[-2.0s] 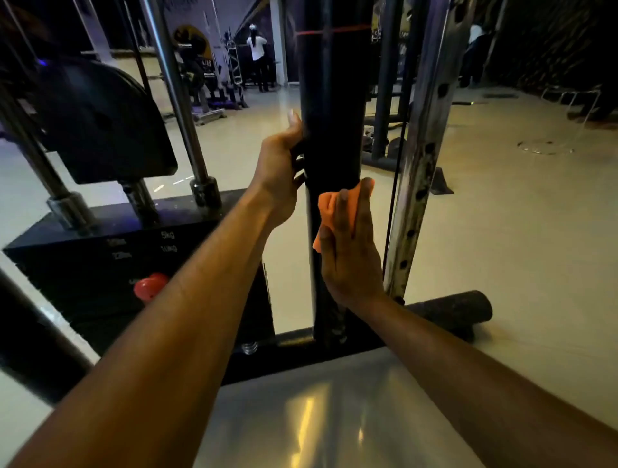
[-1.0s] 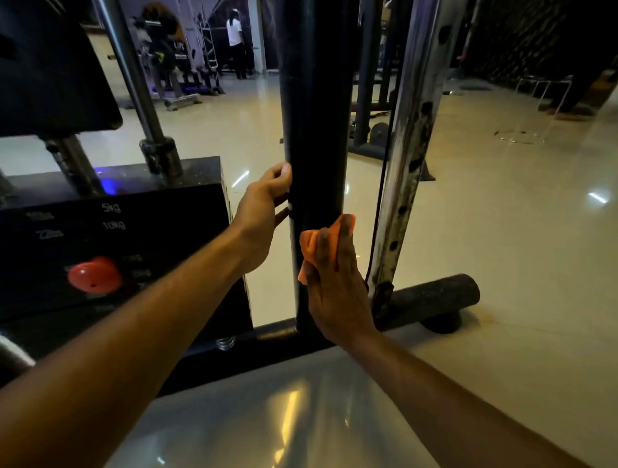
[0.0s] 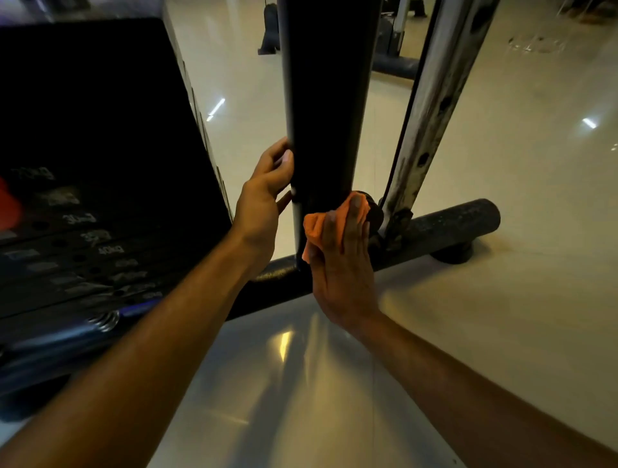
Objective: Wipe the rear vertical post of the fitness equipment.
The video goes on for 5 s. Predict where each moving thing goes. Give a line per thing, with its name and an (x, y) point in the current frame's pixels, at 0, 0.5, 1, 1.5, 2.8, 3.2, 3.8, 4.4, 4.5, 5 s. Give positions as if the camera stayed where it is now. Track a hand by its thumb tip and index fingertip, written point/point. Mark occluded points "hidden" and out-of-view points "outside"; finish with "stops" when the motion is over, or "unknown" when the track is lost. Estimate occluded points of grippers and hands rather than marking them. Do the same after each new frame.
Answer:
orange cleaning cloth: (334, 224) (334, 253) (328, 259) (329, 268) (339, 266) (350, 270) (353, 270) (325, 257) (328, 272) (335, 270)
left hand: (289, 161)/(294, 142) (289, 183)/(294, 163) (290, 217)/(294, 199) (295, 226)/(298, 211) (297, 235)/(303, 234) (299, 238)/(300, 235) (301, 238)/(308, 242) (285, 231)/(303, 227) (286, 232)/(304, 229) (293, 239)/(300, 229)
right hand: (309, 243)/(338, 204) (311, 271)/(332, 233) (305, 277)/(329, 242) (317, 265)/(355, 251) (323, 270)/(358, 252) (333, 283)/(361, 252) (339, 280)/(369, 254) (300, 272)/(342, 238) (307, 288)/(343, 254) (314, 280)/(348, 252)

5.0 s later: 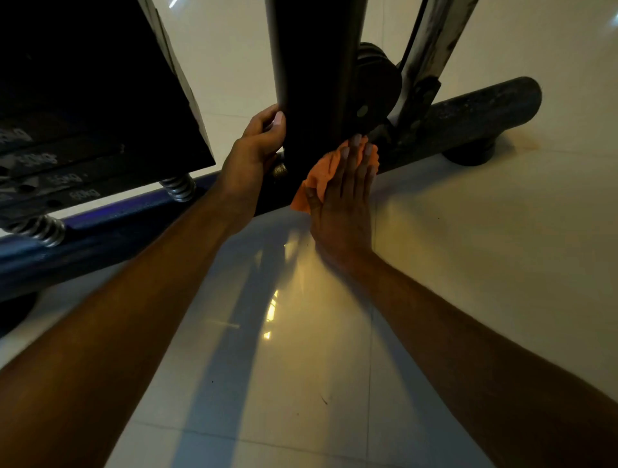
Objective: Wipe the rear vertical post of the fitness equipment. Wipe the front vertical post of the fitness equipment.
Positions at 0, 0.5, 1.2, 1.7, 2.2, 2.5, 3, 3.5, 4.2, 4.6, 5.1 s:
orange cleaning cloth: (334, 171) (339, 166) (417, 277) hidden hidden hidden hidden hidden hidden hidden hidden
left hand: (279, 125)/(288, 114) (282, 126)/(290, 116) (346, 247)/(321, 205) unknown
right hand: (308, 185)/(350, 146) (318, 168)/(359, 138) (410, 271)/(420, 245) unknown

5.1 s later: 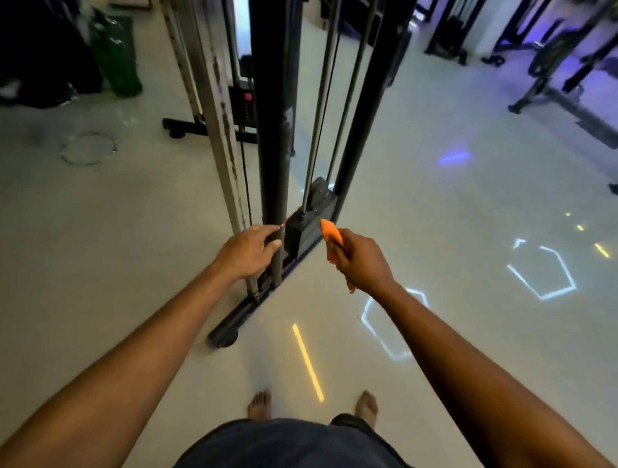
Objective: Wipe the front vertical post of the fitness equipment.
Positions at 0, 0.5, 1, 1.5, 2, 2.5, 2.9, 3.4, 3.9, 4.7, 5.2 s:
orange cleaning cloth: (332, 241) outside hidden hidden hidden hidden hidden hidden hidden hidden hidden
left hand: (280, 242)/(279, 226) outside unknown
right hand: (335, 246)/(333, 251) outside unknown

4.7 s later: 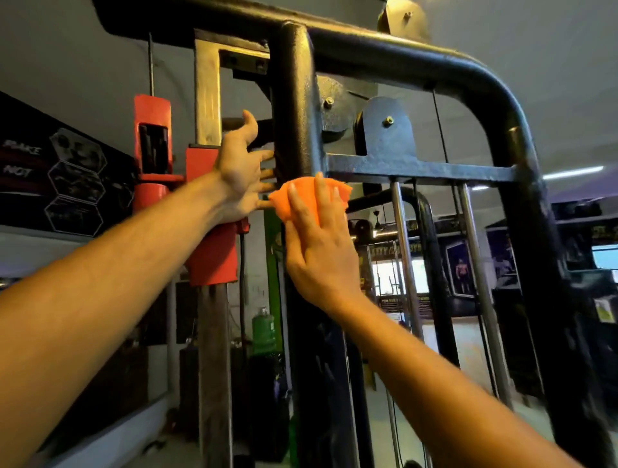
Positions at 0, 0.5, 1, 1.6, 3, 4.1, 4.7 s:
orange cleaning cloth: (311, 201) (318, 237) (321, 268) (319, 287) (321, 319) (316, 293) (325, 390)
left hand: (253, 113)/(297, 158) (255, 126)/(293, 170) (267, 166)/(294, 194) (296, 216)/(285, 201) (297, 248)/(281, 226) (284, 267)/(287, 250) (287, 319)/(293, 293)
right hand: (288, 225)/(298, 182) (296, 260)/(304, 219) (299, 294)/(310, 250) (301, 307)/(313, 264) (308, 338)/(324, 295) (307, 314)/(324, 272) (306, 422)/(325, 373)

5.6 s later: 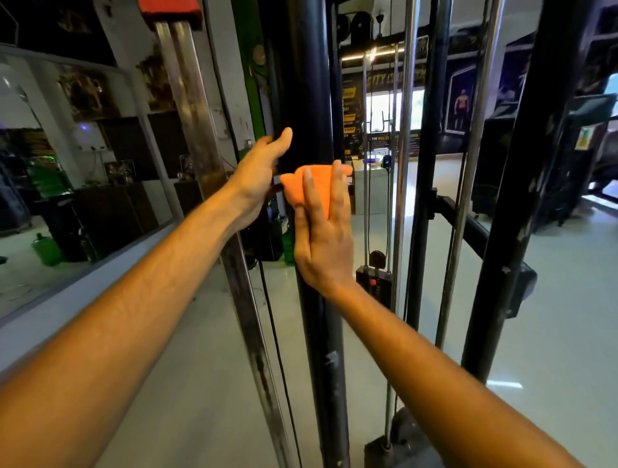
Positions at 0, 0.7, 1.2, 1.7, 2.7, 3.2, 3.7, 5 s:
orange cleaning cloth: (316, 187) (322, 250) (320, 235) (323, 312) (329, 330) (329, 345) (326, 362) (336, 396)
left hand: (293, 132)/(294, 137) (246, 156)/(292, 174) (234, 154)/(287, 176) (291, 208)/(295, 206) (305, 252)/(302, 245) (303, 275)/(300, 264) (305, 300)/(304, 287) (314, 373)/(317, 364)
right hand: (299, 210)/(315, 173) (305, 275)/(313, 238) (302, 258)/(308, 222) (307, 329)/(324, 297) (310, 344)/(330, 315) (312, 360)/(332, 330) (308, 378)/(329, 348) (322, 415)/(340, 387)

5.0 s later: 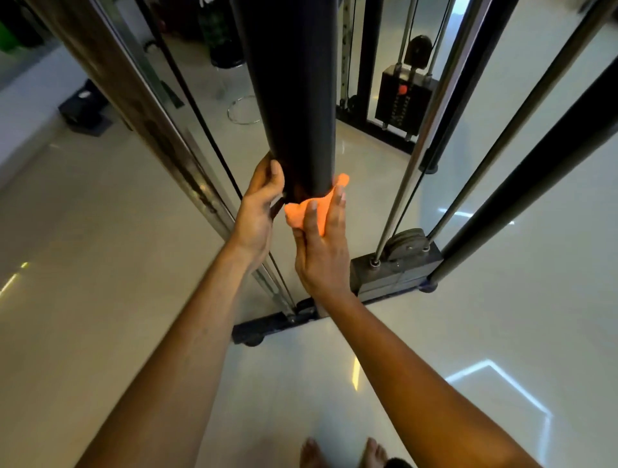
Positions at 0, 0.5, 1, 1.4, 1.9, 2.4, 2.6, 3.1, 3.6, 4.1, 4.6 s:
orange cleaning cloth: (315, 208) (320, 260) (319, 274) (318, 282) (320, 289) (321, 301) (320, 292) (319, 290) (322, 291) (321, 286) (321, 295)
left hand: (281, 172)/(291, 162) (278, 202)/(304, 200) (296, 230)/(303, 212) (302, 256)/(299, 233) (303, 267)/(306, 253) (304, 275)/(304, 259) (304, 275)/(310, 264) (305, 279)/(308, 266) (305, 285)/(309, 271) (296, 280)/(305, 266) (303, 284)/(308, 268)
right hand: (295, 230)/(321, 196) (306, 269)/(324, 248) (309, 280)/(324, 264) (306, 290)/(317, 275) (312, 295)/(322, 285) (313, 304)/(324, 294) (312, 292)/(328, 279) (313, 291)/(330, 280) (318, 292)/(334, 277) (317, 287)/(335, 273) (316, 295)/(333, 284)

